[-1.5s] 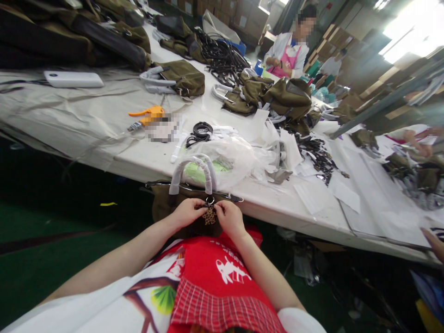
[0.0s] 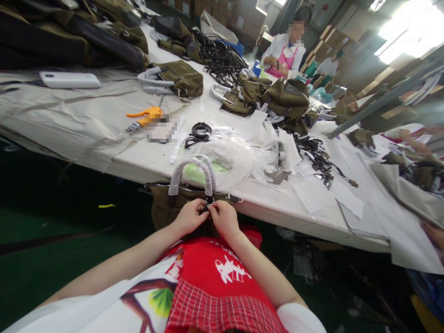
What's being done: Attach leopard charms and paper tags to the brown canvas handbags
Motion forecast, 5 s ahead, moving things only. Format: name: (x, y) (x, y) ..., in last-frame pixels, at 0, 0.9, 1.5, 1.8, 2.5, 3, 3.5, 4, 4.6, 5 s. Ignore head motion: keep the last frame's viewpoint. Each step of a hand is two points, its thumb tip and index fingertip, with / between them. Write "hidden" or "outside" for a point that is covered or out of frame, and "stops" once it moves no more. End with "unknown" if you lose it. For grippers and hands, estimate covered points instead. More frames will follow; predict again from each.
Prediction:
left hand: (211, 213)/(209, 208) (212, 212)/(211, 209) (208, 209)/(207, 203) (206, 208)/(206, 205) (206, 205)/(207, 206) (206, 208)/(205, 205) (209, 209)/(207, 208) (207, 206)/(208, 208) (202, 204)/(202, 208) (203, 205)/(203, 209)
right hand: (211, 207)/(210, 210) (211, 208)/(209, 210) (214, 205)/(212, 207) (213, 207)/(209, 210) (212, 205)/(210, 209) (213, 205)/(211, 207) (213, 204)/(211, 208) (213, 204)/(213, 208) (210, 209)/(207, 199) (207, 213)/(204, 205)

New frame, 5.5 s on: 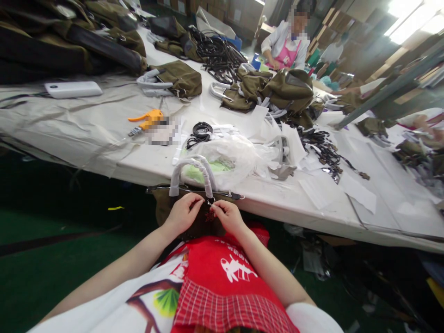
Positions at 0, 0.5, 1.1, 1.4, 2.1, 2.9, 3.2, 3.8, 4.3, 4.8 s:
leopard charm with braided cord: (210, 213) (211, 212) (209, 210) (211, 208) (204, 204) (210, 205) (211, 206) (213, 206) (223, 210) (219, 210)
left hand: (203, 203)/(204, 204) (208, 209)/(209, 209) (206, 211)/(208, 208) (210, 207)/(210, 207) (202, 195)/(202, 198) (212, 203)/(210, 203) (210, 203)/(209, 201) (214, 198)/(212, 198) (222, 209)/(222, 213) (218, 205)/(217, 210)
right hand: (213, 206)/(210, 212) (214, 211)/(213, 216) (214, 212)/(213, 216) (214, 207)/(214, 212) (211, 207)/(207, 203) (211, 200)/(210, 203) (216, 196)/(216, 200) (225, 201)/(219, 200) (226, 201)/(224, 204) (222, 209)/(221, 210)

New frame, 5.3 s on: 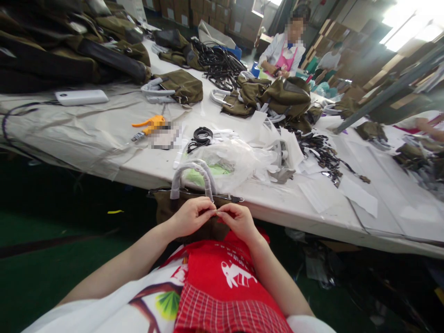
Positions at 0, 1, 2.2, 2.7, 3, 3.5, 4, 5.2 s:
brown canvas handbag with wrapped handles: (193, 213) (193, 213) (194, 200) (197, 199) (199, 200) (205, 203) (206, 201) (193, 206)
leopard charm with braided cord: (216, 214) (212, 212) (209, 214) (212, 215) (216, 214) (224, 204) (222, 200) hidden
white wrapping paper sheet: (322, 195) (322, 195) (322, 195) (322, 195) (322, 195) (322, 195) (322, 195) (224, 210)
left hand: (215, 211)/(216, 217) (209, 200)/(211, 203) unknown
right hand: (218, 214)/(217, 215) (225, 206)/(222, 206) (213, 223)/(209, 219) (216, 224)/(212, 222) (221, 224)/(216, 220) (228, 217)/(225, 213) (287, 175)/(282, 177) (235, 204)/(233, 199)

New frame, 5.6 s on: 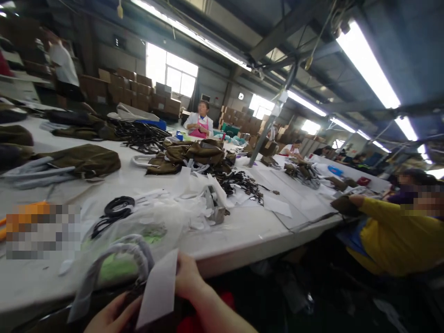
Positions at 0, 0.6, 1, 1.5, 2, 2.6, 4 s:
brown canvas handbag with wrapped handles: (114, 310) outside outside outside (93, 329) (94, 328) hidden
white wrapping paper sheet: (160, 289) (178, 319) outside outside outside outside (103, 328)
left hand: (143, 292)/(143, 291) (135, 277)/(140, 281) (144, 273)/(141, 279) (139, 277)/(140, 288) (118, 291)/(114, 293) (137, 284)/(139, 280) unknown
right hand: (163, 275)/(167, 257) (183, 277)/(187, 281) (159, 292)/(158, 291) (153, 271)/(147, 279) (137, 282)/(138, 277) (144, 280)/(149, 278) (130, 275)/(140, 290)

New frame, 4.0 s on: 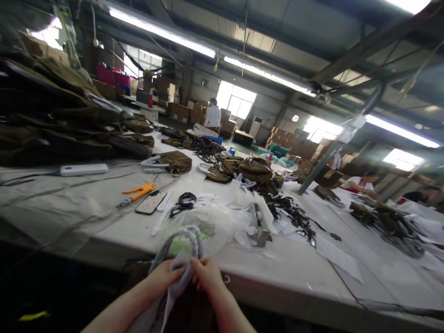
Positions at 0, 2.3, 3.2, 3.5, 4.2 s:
white wrapping paper sheet: (170, 291) (174, 308) (173, 313) (171, 310) (163, 312)
right hand: (190, 258)/(194, 276) (268, 226)/(269, 231) (199, 268)/(203, 278) (191, 273)/(201, 287) (166, 290)/(167, 311)

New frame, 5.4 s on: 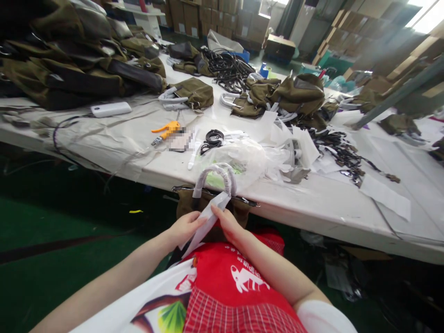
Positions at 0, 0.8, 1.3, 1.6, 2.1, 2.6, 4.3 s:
white wrapping paper sheet: (206, 222) (210, 220) (212, 218) (213, 218) (214, 219) (209, 220) (218, 213)
left hand: (209, 217)/(208, 221) (215, 215)/(216, 216) (218, 217)/(217, 217) (220, 218)/(218, 219) (222, 218)/(221, 220) (209, 221)/(210, 215) (220, 223)/(219, 204)
right hand: (211, 204)/(209, 212) (305, 164)/(305, 168) (305, 180)/(308, 183) (259, 192)/(260, 197) (215, 211)/(225, 219) (212, 229)/(208, 227) (306, 178)/(309, 185)

